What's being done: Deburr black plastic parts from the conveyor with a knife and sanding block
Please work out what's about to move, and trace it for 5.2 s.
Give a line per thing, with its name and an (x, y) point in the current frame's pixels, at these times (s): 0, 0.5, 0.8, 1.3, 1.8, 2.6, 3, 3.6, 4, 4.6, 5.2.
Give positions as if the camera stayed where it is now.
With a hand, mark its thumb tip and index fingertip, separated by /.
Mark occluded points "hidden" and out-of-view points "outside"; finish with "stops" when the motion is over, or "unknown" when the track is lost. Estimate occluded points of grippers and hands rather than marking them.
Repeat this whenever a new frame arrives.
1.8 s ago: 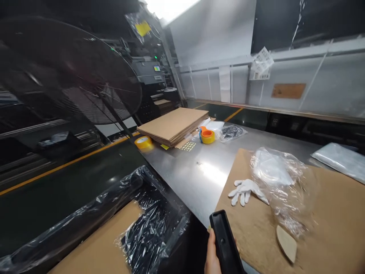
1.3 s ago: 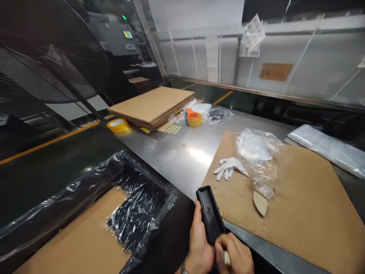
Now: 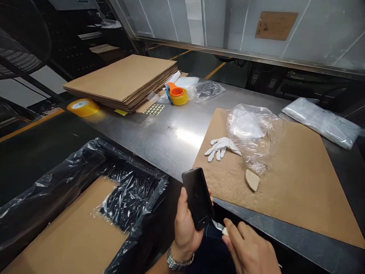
black rectangular plastic part: (198, 198) (198, 199) (200, 198) (202, 198) (205, 198) (208, 197) (207, 195) (206, 194) (212, 199) (212, 199) (219, 205)
cream-handled deburring knife: (226, 232) (226, 232) (227, 230) (229, 227) (228, 227) (227, 234) (239, 234) (234, 247) (236, 222) (238, 220) (278, 191)
left hand: (186, 186)/(205, 186) (187, 186)/(206, 188) (189, 186)/(206, 187) (194, 183)/(208, 186) (197, 183)/(211, 189) (199, 188)/(212, 189) (199, 183)/(214, 186) (200, 183)/(212, 184) (201, 186)/(218, 190) (202, 186)/(219, 191) (214, 191)/(227, 198)
right hand: (227, 237)/(225, 221) (229, 237)/(226, 222) (228, 235)/(226, 218) (232, 229)/(235, 241) (231, 229)/(234, 240) (224, 230)/(225, 251) (233, 229)/(229, 244) (224, 240)/(217, 238) (225, 219)/(231, 234) (225, 219)/(233, 236) (277, 193)/(281, 189)

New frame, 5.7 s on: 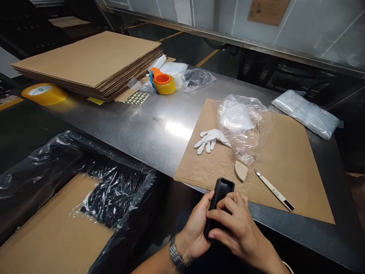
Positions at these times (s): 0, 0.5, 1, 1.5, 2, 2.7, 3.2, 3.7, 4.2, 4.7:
black rectangular plastic part: (219, 204) (223, 224) (219, 216) (220, 218) (212, 205) (214, 205) (233, 206) (237, 211) (241, 218) (239, 221)
left hand: (217, 192)/(226, 198) (220, 201)/(232, 218) (216, 197)/(227, 207) (217, 197)/(228, 211) (210, 189)/(223, 202) (212, 189)/(226, 198) (224, 206)/(226, 189) (234, 220)/(235, 203) (237, 227)/(236, 219) (244, 238)/(233, 247)
right hand: (207, 233)/(204, 217) (228, 201)/(222, 193) (233, 198)/(231, 182) (232, 196)/(232, 209) (228, 223)/(223, 196) (227, 212)/(222, 194) (238, 198)/(233, 184) (245, 196)/(238, 188) (241, 198)/(239, 186) (236, 198)/(234, 185)

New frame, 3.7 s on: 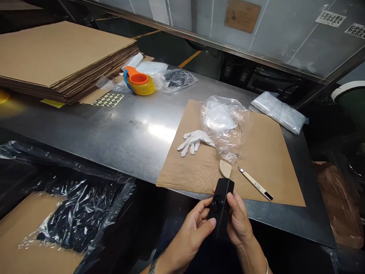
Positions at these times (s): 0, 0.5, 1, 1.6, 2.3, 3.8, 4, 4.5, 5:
black rectangular plastic part: (221, 209) (224, 214) (223, 218) (222, 219) (222, 218) (222, 218) stops
left hand: (217, 218)/(219, 201) (221, 224)/(220, 216) (227, 233)/(218, 244) (223, 233)/(218, 245) (223, 235)/(219, 243) (224, 231)/(217, 243) (223, 231)/(217, 243) (221, 230)/(218, 241) (225, 236)/(219, 248)
right hand: (227, 193)/(222, 186) (224, 195)/(222, 184) (219, 196)/(218, 183) (216, 199)/(216, 183) (216, 197)/(213, 185) stops

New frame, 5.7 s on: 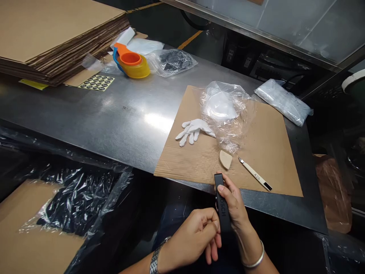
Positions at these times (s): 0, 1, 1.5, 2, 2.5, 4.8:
black rectangular plastic part: (222, 205) (229, 196) (233, 189) (227, 188) (224, 193) (236, 183)
left hand: (221, 225)/(221, 232) (225, 249)/(240, 242) (223, 213)/(224, 195) (218, 213)/(223, 200) (216, 210)/(217, 217) (221, 209)/(226, 196)
right hand: (218, 185)/(217, 173) (228, 177)/(220, 170) (241, 173)/(243, 162) (236, 171)/(234, 164) (226, 173)/(225, 166) (254, 172)/(238, 164)

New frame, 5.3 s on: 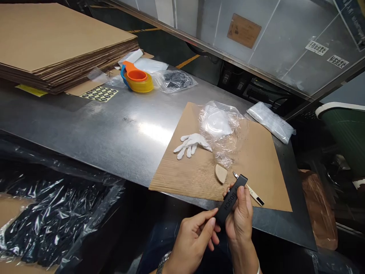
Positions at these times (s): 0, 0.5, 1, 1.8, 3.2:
black rectangular plastic part: (230, 199) (228, 200) (224, 203) (221, 207) (217, 205)
left hand: (217, 219)/(222, 212) (216, 215)/(218, 216) (216, 210)/(210, 223) (216, 211)/(210, 225) (219, 232)/(209, 225)
right hand: (241, 185)/(238, 184) (236, 185)/(236, 179) (230, 187)/(233, 177) (224, 187)/(226, 179) (217, 185)/(216, 184)

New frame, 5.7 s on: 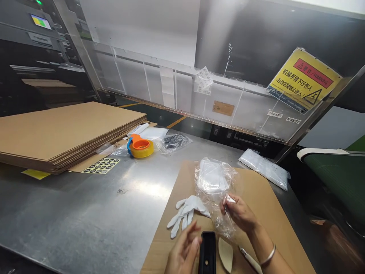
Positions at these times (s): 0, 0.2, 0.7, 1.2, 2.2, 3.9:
black rectangular plastic part: (208, 255) (208, 255) (208, 255) (208, 255) outside outside
small clear plastic bag: (226, 215) (212, 245) (202, 267) outside (186, 258) outside
left hand: (198, 234)/(196, 216) (209, 224)/(213, 218) (190, 246)/(190, 242) (194, 272)/outside (178, 271)/(184, 267) unknown
right hand: (224, 199)/(222, 207) (217, 234)/(213, 247) (213, 260)/(215, 271) outside outside unknown

